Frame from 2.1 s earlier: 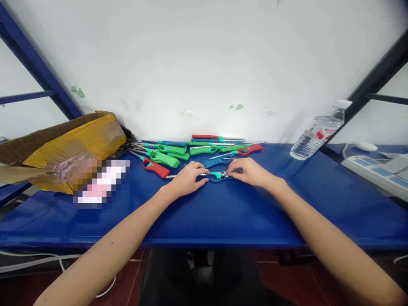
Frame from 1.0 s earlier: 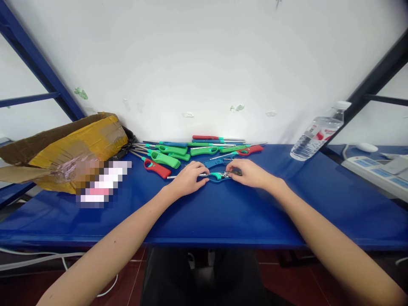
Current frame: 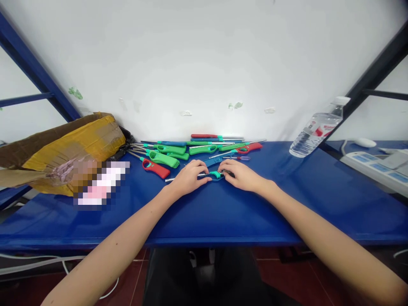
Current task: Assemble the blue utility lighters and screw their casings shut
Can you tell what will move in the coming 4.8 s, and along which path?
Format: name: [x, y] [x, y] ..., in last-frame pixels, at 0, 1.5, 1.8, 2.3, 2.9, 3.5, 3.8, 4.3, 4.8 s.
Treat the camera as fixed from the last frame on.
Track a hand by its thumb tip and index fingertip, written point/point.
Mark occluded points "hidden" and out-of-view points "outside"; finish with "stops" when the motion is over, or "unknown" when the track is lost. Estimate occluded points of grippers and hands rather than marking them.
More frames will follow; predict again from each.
right hand: [224, 174]/[217, 174] [218, 178]/[217, 176] [218, 178]/[218, 175] [218, 179]/[219, 176] [220, 176]/[220, 178] [224, 174]/[223, 175] [232, 174]/[229, 174] [231, 176]/[226, 176] [231, 173]/[229, 175]

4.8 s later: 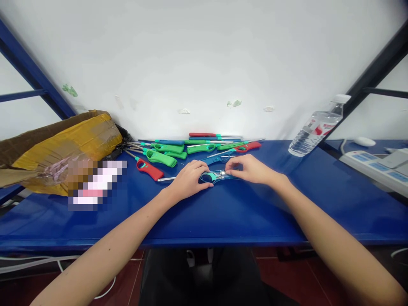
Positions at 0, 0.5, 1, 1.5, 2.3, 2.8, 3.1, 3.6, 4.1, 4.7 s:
left hand: [212, 185]/[210, 175] [212, 184]/[211, 174] [206, 179]/[207, 175] stops
right hand: [228, 173]/[227, 174] [228, 172]/[225, 169] [229, 172]/[226, 174] [228, 173]/[225, 176] [229, 174]/[225, 175] [218, 177]/[214, 175] [217, 176]/[216, 176] [215, 178]/[217, 176] [216, 178]/[217, 178] [222, 171]/[220, 173]

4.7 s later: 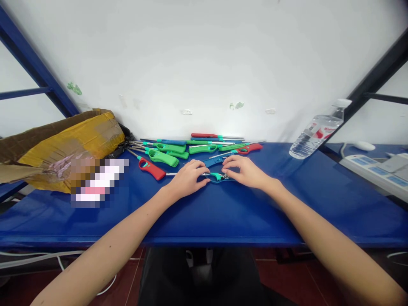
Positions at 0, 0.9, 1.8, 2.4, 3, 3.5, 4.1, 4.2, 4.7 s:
left hand: [209, 180]/[211, 175] [210, 181]/[209, 177] [209, 180]/[209, 177] [209, 179]/[210, 175] [208, 178]/[209, 177] [207, 178]/[210, 173] [192, 159]/[197, 155] [180, 155]/[190, 152] [184, 164]/[189, 161]
right hand: [224, 171]/[221, 174] [221, 176]/[220, 178] [224, 176]/[222, 175] [226, 172]/[223, 174] [225, 173]/[223, 176] [232, 163]/[228, 164] [231, 163]/[227, 164] [225, 169]/[221, 170] [225, 170]/[221, 172]

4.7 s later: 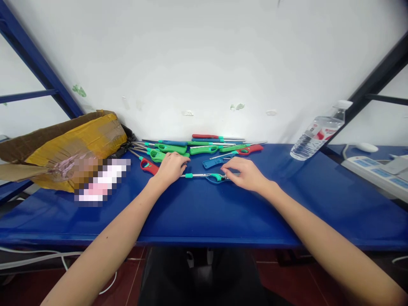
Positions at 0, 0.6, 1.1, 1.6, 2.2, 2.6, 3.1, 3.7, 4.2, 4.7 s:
blue lighter casing half: [216, 162] [216, 162] [216, 162] [216, 160] [211, 158] [208, 144] [232, 150] [230, 156] [221, 172] [220, 176]
left hand: [185, 165]/[190, 162] [184, 163]/[189, 164] [207, 171]/[205, 167] [210, 174]/[211, 169] [205, 168]/[204, 158] [207, 161]/[204, 161] [215, 169]/[217, 171] [206, 176]/[204, 170] [193, 164]/[200, 161] [203, 176]/[206, 173]
right hand: [225, 170]/[222, 173] [238, 158]/[234, 159] [234, 162]/[228, 159] [233, 159]/[228, 160] [228, 160]/[222, 164] [225, 164]/[242, 135] [233, 151]/[224, 140] [235, 150]/[220, 152] [227, 178]/[218, 168] [225, 182]/[217, 174]

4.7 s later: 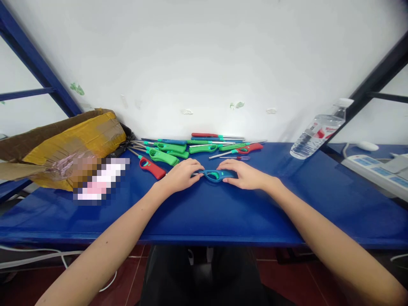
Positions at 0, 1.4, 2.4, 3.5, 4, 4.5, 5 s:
blue utility lighter with metal nozzle: [214, 177] [216, 177] [215, 176] [215, 162] [215, 163] [212, 162] [213, 167]
blue lighter casing half: [219, 174] [221, 175] [219, 175] [223, 158] [223, 159] [219, 158] [218, 164]
left hand: [202, 174]/[205, 172] [207, 178]/[213, 173] [210, 181]/[214, 174] [207, 166]/[209, 161] [204, 164]/[208, 159] [210, 171]/[210, 161] [210, 172]/[210, 164]
right hand: [224, 181]/[216, 173] [225, 180]/[216, 174] [226, 179]/[219, 170] [229, 164]/[228, 156] [228, 159]/[227, 156] [228, 158]/[225, 151] [225, 168]/[221, 161]

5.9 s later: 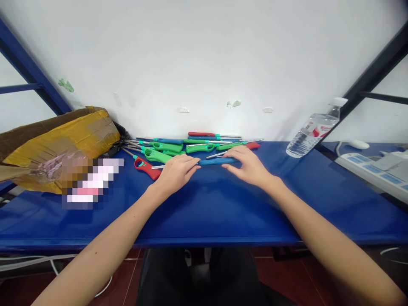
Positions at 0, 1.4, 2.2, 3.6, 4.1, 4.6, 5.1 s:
blue utility lighter with metal nozzle: [209, 162] [214, 172] [213, 173] [212, 172] [206, 171] [204, 175] [206, 171]
blue lighter casing half: [215, 160] [221, 171] [221, 172] [220, 171] [214, 170] [207, 173] [213, 169]
left hand: [200, 167]/[201, 162] [187, 161]/[189, 161] [203, 173]/[204, 166] [201, 172]/[204, 172] [194, 172]/[195, 178] [201, 178]/[201, 173] [199, 173]/[198, 171]
right hand: [224, 165]/[222, 159] [226, 177]/[225, 171] [226, 161]/[225, 163] [224, 164]/[220, 165] [217, 165]/[209, 163] [208, 176]/[200, 167] [232, 164]/[221, 159]

